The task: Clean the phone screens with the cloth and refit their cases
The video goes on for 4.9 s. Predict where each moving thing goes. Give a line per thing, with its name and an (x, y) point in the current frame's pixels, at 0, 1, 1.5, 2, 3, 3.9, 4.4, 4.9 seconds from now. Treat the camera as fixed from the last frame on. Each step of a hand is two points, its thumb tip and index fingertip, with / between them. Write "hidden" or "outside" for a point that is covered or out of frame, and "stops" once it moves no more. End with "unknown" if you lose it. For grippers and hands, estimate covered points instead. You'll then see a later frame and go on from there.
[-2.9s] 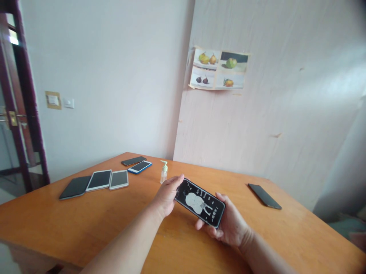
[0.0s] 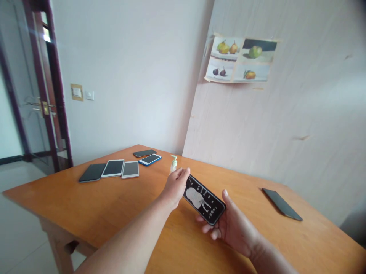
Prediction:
black phone in cartoon case: (204, 200) (205, 203) (204, 203) (209, 198) (236, 179) (293, 188) (286, 194) (281, 196)
left hand: (191, 169)/(186, 180) (194, 172)/(195, 181) (192, 172)/(192, 182) (192, 170)/(193, 183) (202, 187)/(197, 195) (203, 191)/(200, 195) stops
right hand: (222, 194)/(200, 207) (219, 198)/(203, 209) (218, 199)/(203, 211) (222, 196)/(205, 206) (249, 184)/(231, 186) (296, 195)/(304, 197) (284, 199)/(304, 199) (278, 201)/(297, 201)

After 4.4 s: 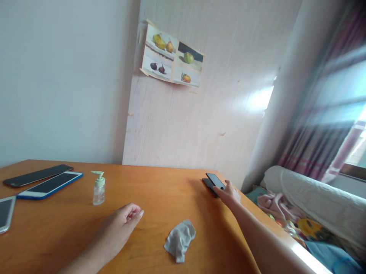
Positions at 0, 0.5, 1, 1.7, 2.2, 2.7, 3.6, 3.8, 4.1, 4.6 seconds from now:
black phone in cartoon case: (217, 182) (214, 185) (214, 185) (214, 185) (210, 185) stops
small clear pump bottle: (99, 190) (99, 190) (99, 190) (99, 190) (99, 190) (99, 190) (99, 190) (99, 190) (99, 190) (128, 172)
left hand: (144, 213)/(141, 217) (143, 214)/(141, 218) (144, 214)/(141, 217) (144, 213)/(140, 217) (143, 216)/(141, 220) (143, 217)/(141, 218) (103, 213)/(103, 219) (99, 208)/(92, 211) (107, 201)/(95, 202) (132, 181)/(126, 180)
right hand: (216, 187)/(226, 182) (213, 189)/(223, 184) (211, 189)/(222, 184) (212, 187)/(221, 184) (206, 183)/(204, 183) unknown

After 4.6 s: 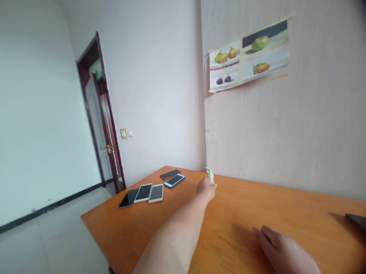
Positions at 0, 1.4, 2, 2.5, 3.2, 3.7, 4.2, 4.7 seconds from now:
white smartphone: (174, 180) (174, 180) (176, 180) (177, 180) (181, 185) (198, 203) (257, 224) (260, 220)
blue phone case: (176, 183) (176, 183) (179, 182) (181, 181) (186, 186) (206, 206) (269, 224) (274, 234)
small clear pump bottle: (211, 177) (220, 181) stops
left hand: (216, 186)/(211, 185) (191, 183)/(187, 179) (187, 186)/(182, 186) (185, 186)/(179, 181) (185, 190)/(178, 183) (198, 209)/(191, 197) (250, 230)/(235, 213) (258, 226)/(238, 203)

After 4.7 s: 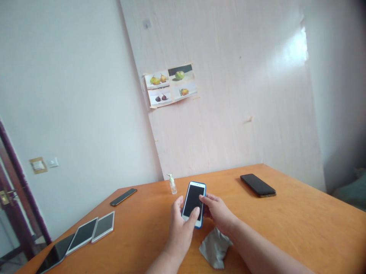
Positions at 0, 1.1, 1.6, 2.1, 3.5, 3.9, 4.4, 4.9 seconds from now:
white smartphone: (194, 203) (184, 227) (191, 218) (191, 227) (192, 218) (202, 198) (202, 201) (201, 205)
blue phone case: (200, 209) (182, 231) (188, 221) (188, 230) (181, 226) (186, 215) (175, 210) (164, 215)
left hand: (194, 209)/(183, 198) (173, 199)/(177, 205) (179, 200)/(186, 203) (185, 203)/(191, 206) (182, 201)/(189, 208) (179, 203)/(182, 208) (169, 200)/(170, 209) (157, 205)/(151, 205)
right hand: (199, 197)/(199, 202) (189, 211)/(189, 218) (194, 203)/(193, 209) (201, 196)/(197, 206) (204, 193)/(210, 204) (217, 187)/(221, 195) (217, 189)/(220, 195) (214, 191)/(218, 197)

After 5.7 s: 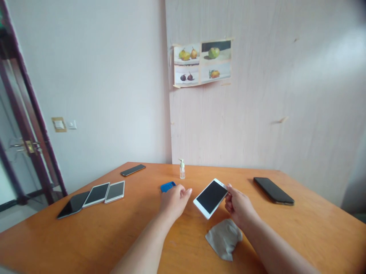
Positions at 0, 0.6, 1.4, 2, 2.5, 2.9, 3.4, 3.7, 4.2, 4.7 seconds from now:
white smartphone: (212, 198) (208, 200) (199, 196) (205, 202) (206, 205) stops
grey cleaning cloth: (224, 239) (224, 239) (224, 239) (222, 237) (221, 200) (214, 203) (215, 204) (214, 205) (206, 206) hidden
left hand: (191, 191)/(186, 196) (211, 219)/(204, 198) (199, 210)/(196, 201) (202, 218)/(200, 204) (206, 222)/(199, 206) (207, 224)/(200, 210) (210, 225)/(201, 212) (211, 229)/(200, 207) (202, 228)/(198, 203) (203, 222)/(196, 201)
right hand: (227, 184)/(230, 193) (221, 188)/(224, 198) (219, 195)/(222, 201) (225, 235)/(226, 229) (225, 198)/(222, 194) (217, 199)/(216, 203) (217, 202)/(216, 203) (216, 204)/(214, 208) (205, 217)/(197, 210) (204, 215)/(199, 208)

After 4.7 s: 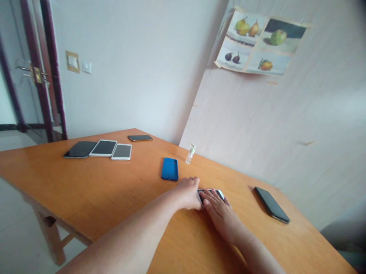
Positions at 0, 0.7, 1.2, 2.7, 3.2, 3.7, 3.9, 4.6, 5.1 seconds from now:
grey cleaning cloth: hidden hidden hidden (217, 199) (224, 203) (224, 200) (212, 197) (210, 195) (207, 188)
left hand: (202, 208)/(199, 187) (201, 208)/(200, 187) (202, 208)/(199, 192) (205, 213)/(199, 195) (204, 212)/(200, 195) (203, 212)/(199, 195) (205, 211)/(199, 196) (203, 211)/(199, 188) (203, 208)/(200, 186)
right hand: (206, 202)/(200, 194) (206, 195)/(201, 190) (207, 197)/(201, 191) (222, 209)/(216, 199) (228, 211)/(222, 204) (227, 208)/(221, 200) (211, 210)/(206, 199) (211, 200)/(205, 196) (204, 195)/(199, 190)

